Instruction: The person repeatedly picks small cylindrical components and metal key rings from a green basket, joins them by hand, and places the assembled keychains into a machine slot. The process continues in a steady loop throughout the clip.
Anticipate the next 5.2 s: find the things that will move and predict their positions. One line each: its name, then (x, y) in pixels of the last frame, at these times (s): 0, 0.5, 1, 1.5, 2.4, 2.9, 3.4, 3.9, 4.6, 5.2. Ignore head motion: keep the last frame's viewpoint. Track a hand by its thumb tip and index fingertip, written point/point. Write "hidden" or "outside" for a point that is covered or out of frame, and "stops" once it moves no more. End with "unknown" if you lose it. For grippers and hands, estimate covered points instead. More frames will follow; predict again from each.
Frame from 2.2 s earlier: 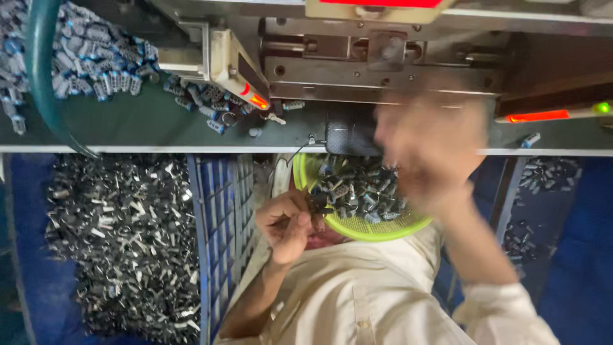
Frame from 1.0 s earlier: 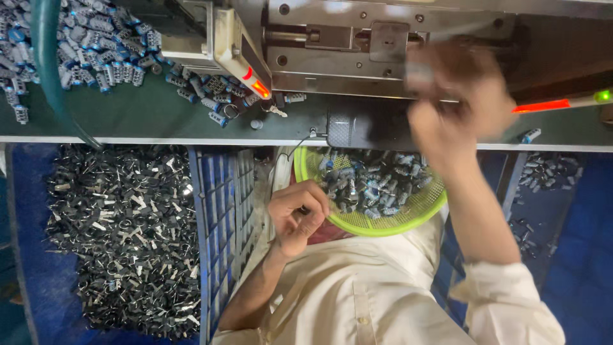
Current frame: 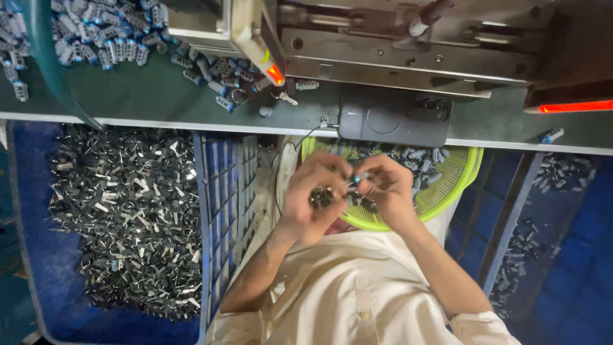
grey lock cylinder with blue cap: (360, 179) (354, 183) (429, 31) (411, 26) (411, 26) hidden hidden hidden hidden hidden
grey lock cylinder with blue cap: hidden hidden hidden hidden (380, 183) (438, 71) (401, 22) (376, 4) (391, 32) hidden
bunch of black keys on rings: (323, 196) (338, 191) (154, 173) hidden hidden hidden hidden hidden hidden hidden
left hand: (344, 200)/(337, 193) (345, 195)/(343, 195) (253, 175)/(245, 177) (366, 157)/(370, 151) (369, 189)/(377, 184) (340, 188)/(339, 173) (356, 162)/(362, 152) (347, 171)/(348, 163) (363, 182)/(369, 174) (357, 195)/(372, 179)
right hand: (356, 181)/(359, 170) (348, 185)/(364, 178) (442, 36)/(467, 32) (448, 83)/(435, 63) (384, 189)/(396, 180) (452, 76)/(474, 61) (424, 31)/(433, 20) (401, 42)/(410, 15) (380, 185)/(385, 173) (372, 187)/(387, 176)

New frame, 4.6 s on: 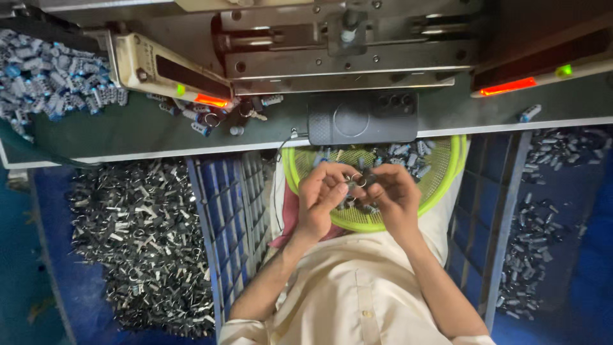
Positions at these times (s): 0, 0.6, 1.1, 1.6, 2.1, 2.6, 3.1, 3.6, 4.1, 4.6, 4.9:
grey lock cylinder with blue cap: (370, 180) (361, 180) (380, 66) (352, 30) (352, 30) hidden hidden hidden hidden hidden hidden
grey lock cylinder with blue cap: hidden hidden hidden hidden (369, 174) (366, 182) (356, 32) (349, 33) (349, 33) hidden hidden
grey lock cylinder with blue cap: hidden hidden hidden hidden hidden hidden hidden (340, 171) (367, 185) (385, 155) (355, 20)
bunch of black keys on rings: (352, 182) (344, 190) (335, 188) (314, 190) (340, 178) (335, 193) hidden hidden hidden hidden hidden
bunch of black keys on rings: hidden hidden hidden hidden hidden hidden hidden hidden (341, 192) (320, 198) (327, 213)
left hand: (345, 185)/(351, 175) (342, 198)/(352, 181) (347, 191)/(351, 180) (323, 195)/(328, 190) (352, 182)/(349, 170) (345, 196)/(341, 187) (341, 175)/(338, 171) (330, 177)/(338, 166) (355, 194)/(347, 187) (324, 197)/(322, 193) (317, 201)/(330, 202)
right hand: (370, 185)/(374, 172) (360, 188)/(374, 175) (383, 64)/(403, 54) (379, 109)/(375, 121) (370, 178)/(379, 164) (361, 181)/(377, 170) (375, 12)/(379, 2) (380, 103)/(368, 92) (372, 189)/(383, 179) (377, 162)/(399, 147) (383, 37)/(373, 25)

